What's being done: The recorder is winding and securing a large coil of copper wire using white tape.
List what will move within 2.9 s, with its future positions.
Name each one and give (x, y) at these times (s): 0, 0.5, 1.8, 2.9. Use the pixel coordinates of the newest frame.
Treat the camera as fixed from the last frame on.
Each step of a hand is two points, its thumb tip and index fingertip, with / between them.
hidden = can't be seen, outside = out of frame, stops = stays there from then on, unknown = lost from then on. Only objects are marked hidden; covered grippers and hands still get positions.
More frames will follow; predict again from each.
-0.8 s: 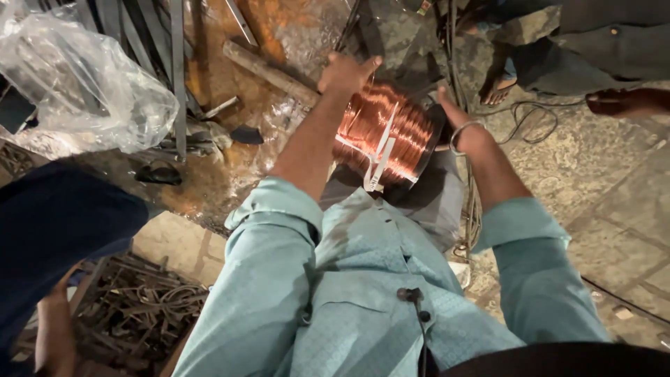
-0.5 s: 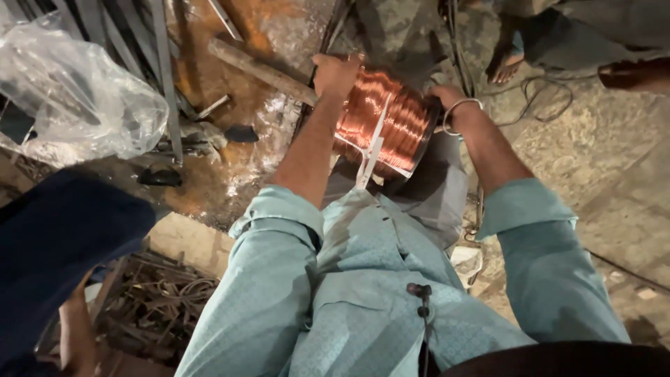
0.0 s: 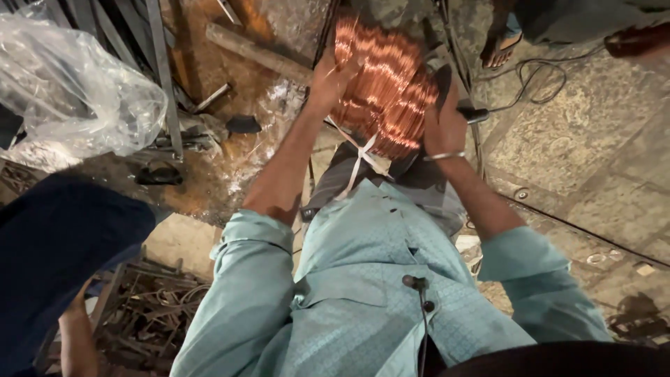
large copper wire coil tied with white tape: (381, 88) (386, 102) (370, 139) (368, 124)
left hand: (360, 59)/(350, 54) (364, 83)/(344, 77) (357, 60)/(354, 81) (367, 33)/(362, 64)
right hand: (431, 106)/(451, 75) (439, 104)/(459, 80) (390, 66)/(376, 86) (369, 91)/(375, 65)

